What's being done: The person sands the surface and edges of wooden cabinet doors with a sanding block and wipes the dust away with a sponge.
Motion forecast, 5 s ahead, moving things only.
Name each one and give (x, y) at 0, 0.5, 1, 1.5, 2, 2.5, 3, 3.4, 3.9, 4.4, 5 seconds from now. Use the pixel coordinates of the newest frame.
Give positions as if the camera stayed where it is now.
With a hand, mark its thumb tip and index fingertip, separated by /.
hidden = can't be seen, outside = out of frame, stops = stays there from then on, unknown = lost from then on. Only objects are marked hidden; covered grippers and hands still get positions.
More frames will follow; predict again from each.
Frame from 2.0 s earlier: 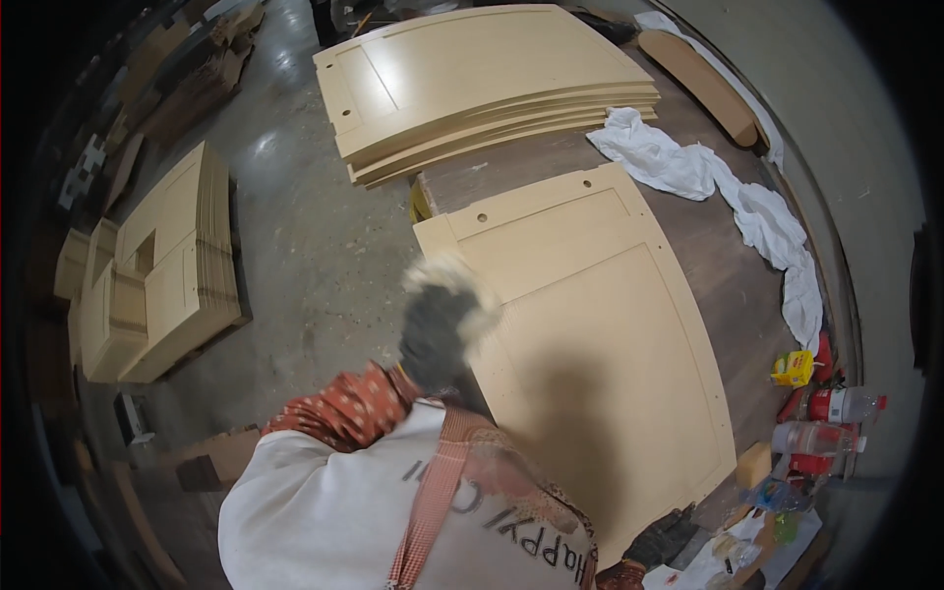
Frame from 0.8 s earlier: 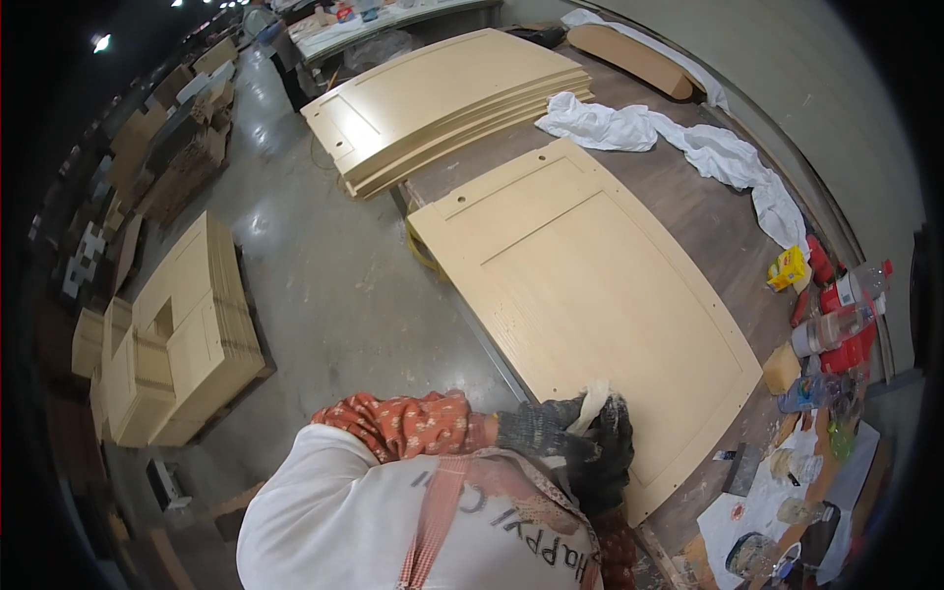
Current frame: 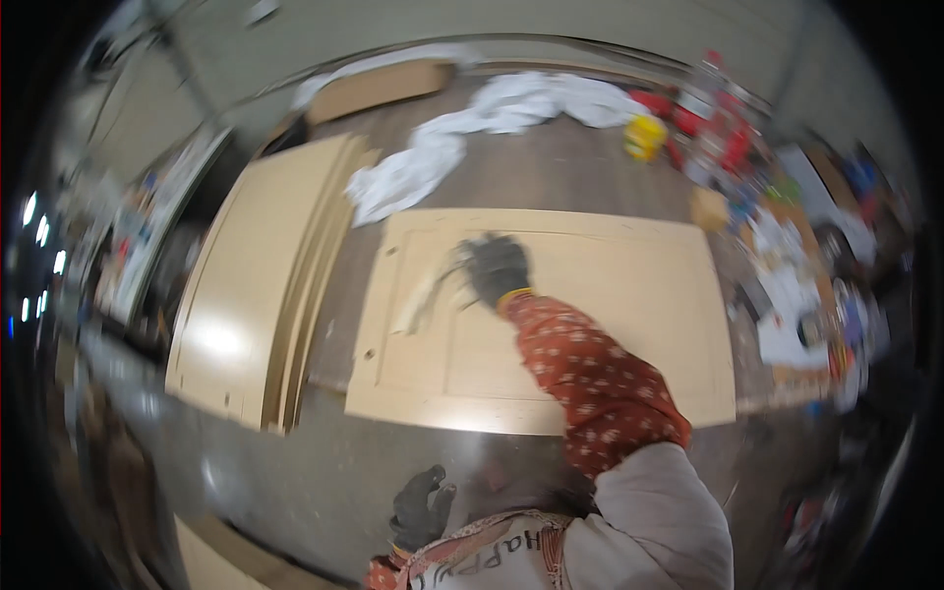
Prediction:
beige wooden cabinet door: (543, 317) (543, 317) (543, 317) (544, 291) (491, 186) (506, 274) (488, 221) (496, 332) (476, 344) (486, 359) (503, 361)
cream cloth rag: (443, 283) (653, 393) (769, 351) hidden hidden hidden (791, 338) stops
yellow-orange sponge: (710, 208) (710, 208) (710, 208) (710, 208) (710, 208) (710, 208) (710, 208) (710, 208) (710, 208) (710, 208) (686, 213)
left hand: (451, 489)/(438, 473) (508, 442)/(522, 405) (518, 434)/(546, 400) (489, 395)/(513, 320) (312, 239)/(296, 239) (337, 284)/(319, 291) (230, 263)/(203, 248) (308, 310)/(274, 282) (447, 410)/(420, 391) (549, 455)/(512, 441) (565, 463)/(532, 445)
right hand: (459, 270)/(460, 256) (663, 397)/(667, 381) (775, 344)/(794, 320) (718, 304)/(715, 278) (716, 280)/(736, 255) (719, 317)/(721, 324) (722, 289)/(742, 270) (695, 291)/(707, 273) (665, 303)/(659, 286) (707, 205)/(702, 187) (686, 224)/(666, 183)

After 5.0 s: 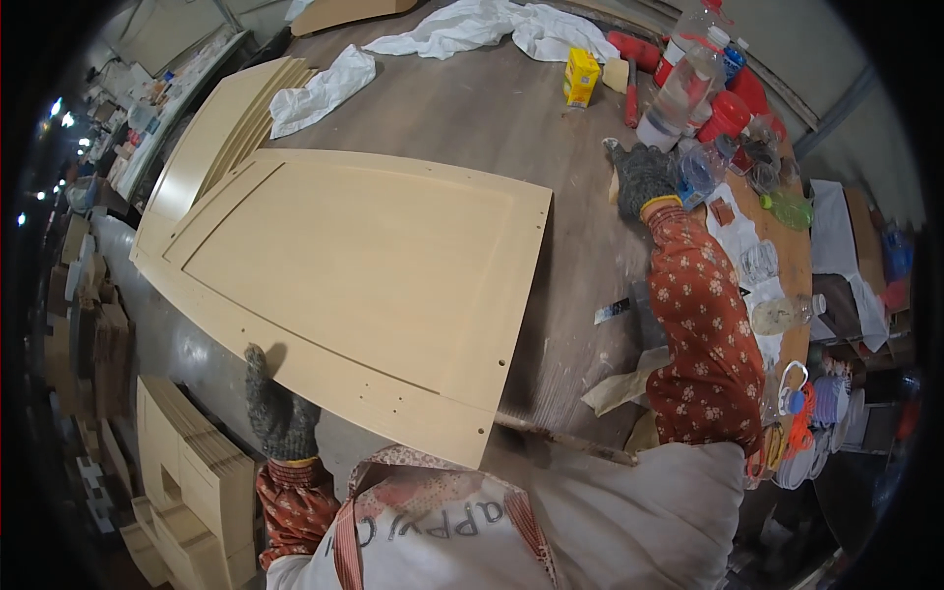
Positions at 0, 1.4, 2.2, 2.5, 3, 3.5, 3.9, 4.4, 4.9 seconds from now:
beige wooden cabinet door: (361, 280) (352, 256) (380, 230) (382, 234) (378, 255) (369, 247) stops
yellow-orange sponge: (618, 180) (536, 306) (600, 371) (607, 371) (529, 233) (557, 158) (460, 152) (299, 132) (231, 270)
left hand: (294, 384)/(258, 352) (211, 291)/(229, 288) (284, 285)/(292, 279) (319, 302)/(325, 296) (375, 346)/(392, 341) (344, 370)/(346, 358) (252, 358)/(264, 354) (269, 353)/(274, 338) (282, 339)/(292, 329)
right hand: (619, 194)/(607, 138) (529, 355)/(565, 266) (607, 388)/(638, 350) (609, 397)/(652, 340) (530, 250)/(531, 197) (551, 179)/(559, 129) (456, 172)/(463, 121) (300, 148)/(297, 114) (237, 287)/(220, 254)

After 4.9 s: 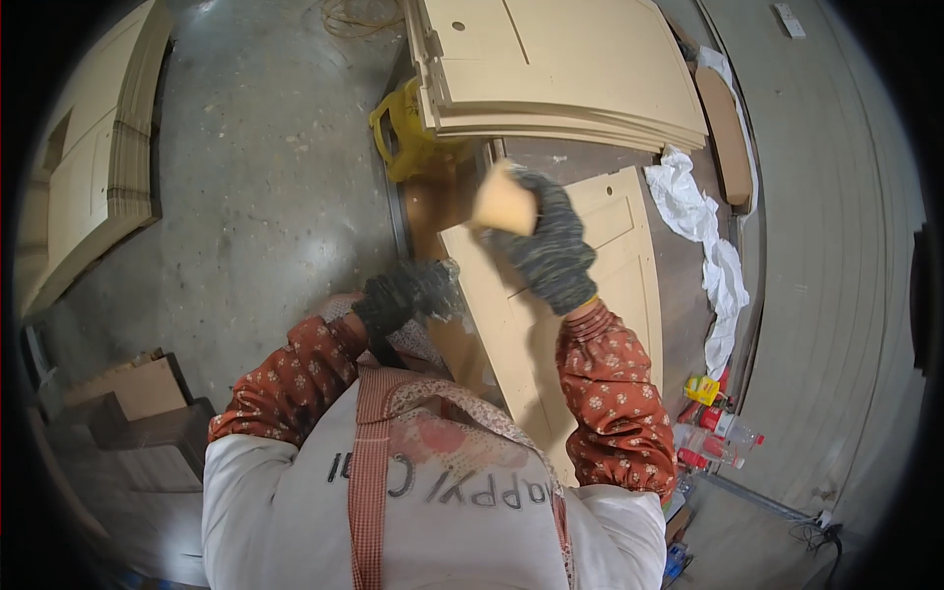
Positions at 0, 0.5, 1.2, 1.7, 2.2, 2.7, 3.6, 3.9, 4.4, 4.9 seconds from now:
beige wooden cabinet door: (568, 324) (568, 324) (568, 324) (567, 403) (683, 336) (660, 323) (586, 359) (583, 366) stops
yellow-orange sponge: (504, 202) (429, 239) (565, 515) (586, 509) (606, 503) (606, 503) (606, 503) (602, 490) (606, 528) (615, 529)
left hand: (427, 293)/(436, 284) (339, 219)/(356, 214) (463, 335)/(510, 345) (527, 426)/(573, 413) (787, 192)/(820, 194) (774, 231)/(763, 202) (678, 284)/(675, 270) (603, 317)/(623, 306) (589, 328)/(616, 310) (587, 314)/(603, 291)
right hand: (484, 222)/(519, 170) (414, 285)/(435, 232) (539, 520)/(570, 514) (597, 508)/(617, 504) (649, 451)/(655, 449) (604, 449)/(612, 469) (567, 470)/(593, 478) (582, 485)/(618, 490) (595, 524)/(614, 532) (583, 493)/(604, 487)

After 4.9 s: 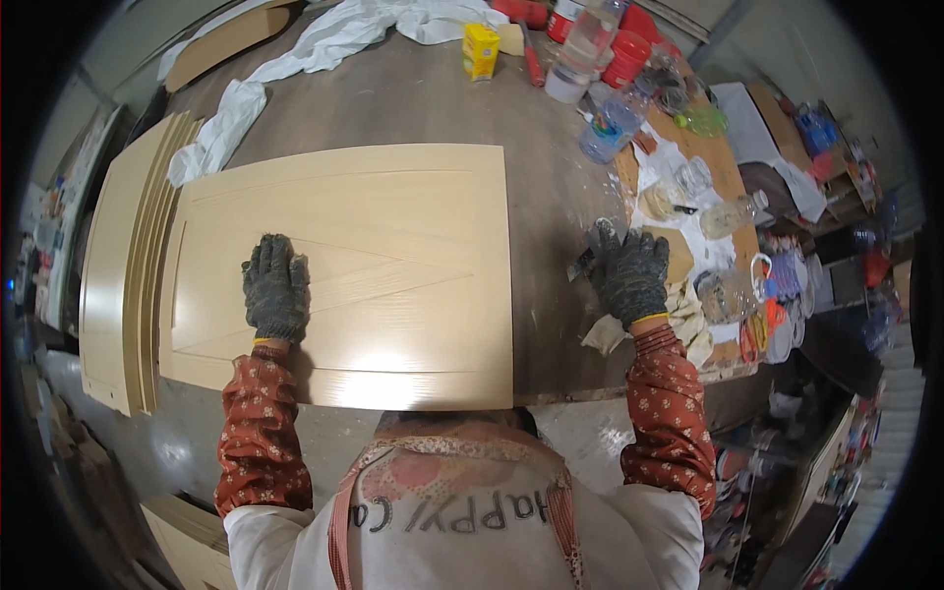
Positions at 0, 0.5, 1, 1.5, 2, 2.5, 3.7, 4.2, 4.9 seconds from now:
gray sanding block: (608, 243) (567, 232) (507, 139) (502, 141) (522, 209) (516, 197) (484, 165) (501, 242) (500, 348)
right hand: (599, 267)/(607, 228) (567, 258)/(568, 206) (494, 158)/(500, 125) (496, 165)/(499, 136) (525, 230)/(540, 200) (513, 226)/(497, 184) (499, 191)/(478, 161) (520, 280)/(492, 246) (499, 376)/(490, 335)

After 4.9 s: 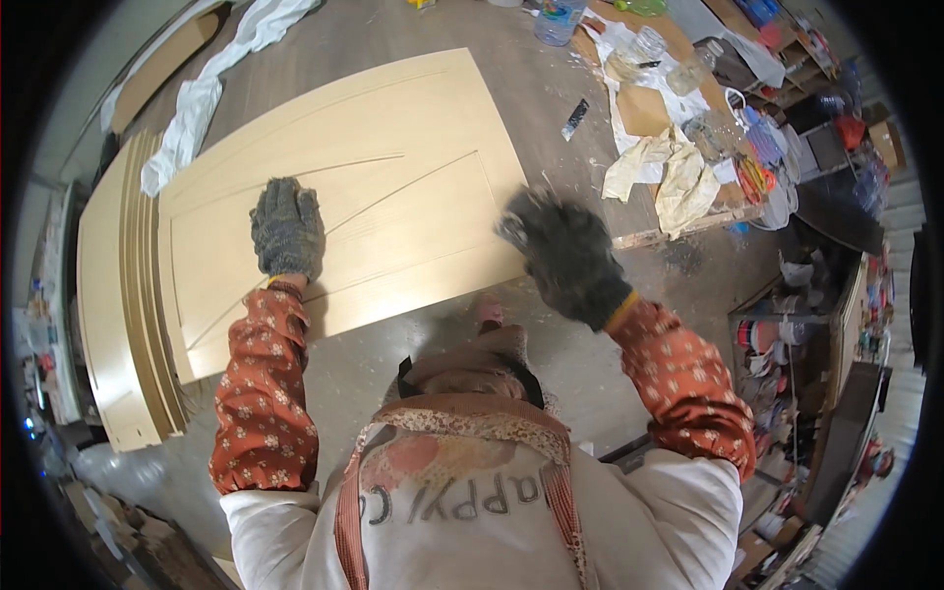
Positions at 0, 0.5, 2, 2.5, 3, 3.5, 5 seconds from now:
gray sanding block: (524, 221) (567, 221) (562, 224) (513, 112) (498, 263) (597, 210) (510, 212)
left hand: (306, 196)/(289, 183) (305, 195)/(290, 182) (305, 199)/(291, 185) (300, 206)/(286, 188) (302, 198)/(287, 183) (303, 193)/(291, 181) (331, 232)/(292, 215)
right hand: (531, 255)/(509, 216) (561, 224)/(560, 191) (560, 255)/(547, 215) (513, 132)/(499, 104) (523, 279)/(504, 261) (588, 241)/(576, 206) (538, 237)/(506, 229)

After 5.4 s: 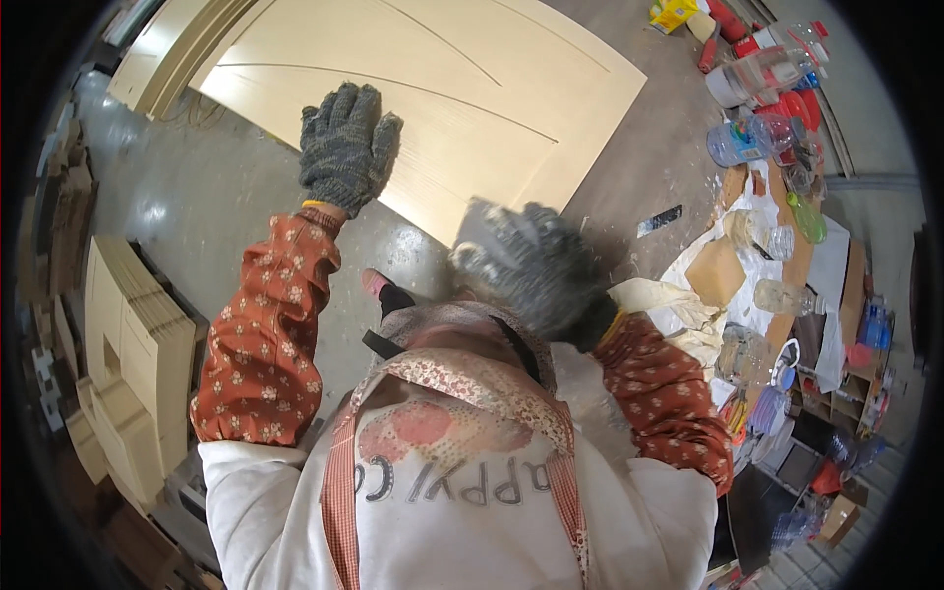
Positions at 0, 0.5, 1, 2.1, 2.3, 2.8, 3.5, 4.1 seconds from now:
gray sanding block: (484, 236) (522, 292) (387, 190) (313, 137) (218, 77) (280, 63) (248, 27) (247, 59)
left hand: (393, 119)/(372, 92) (385, 120)/(368, 94) (283, 252)/(263, 237) (296, 219)/(298, 215) (312, 227)/(318, 224) (283, 176)/(290, 176) (252, 106)/(265, 108) (222, 114)/(230, 108)
right hand: (502, 281)/(484, 248) (533, 317)/(528, 281) (431, 229)/(375, 206) (338, 159)/(300, 143) (227, 91)/(215, 78) (284, 99)/(283, 78) (246, 48)/(245, 29) (245, 81)/(245, 51)

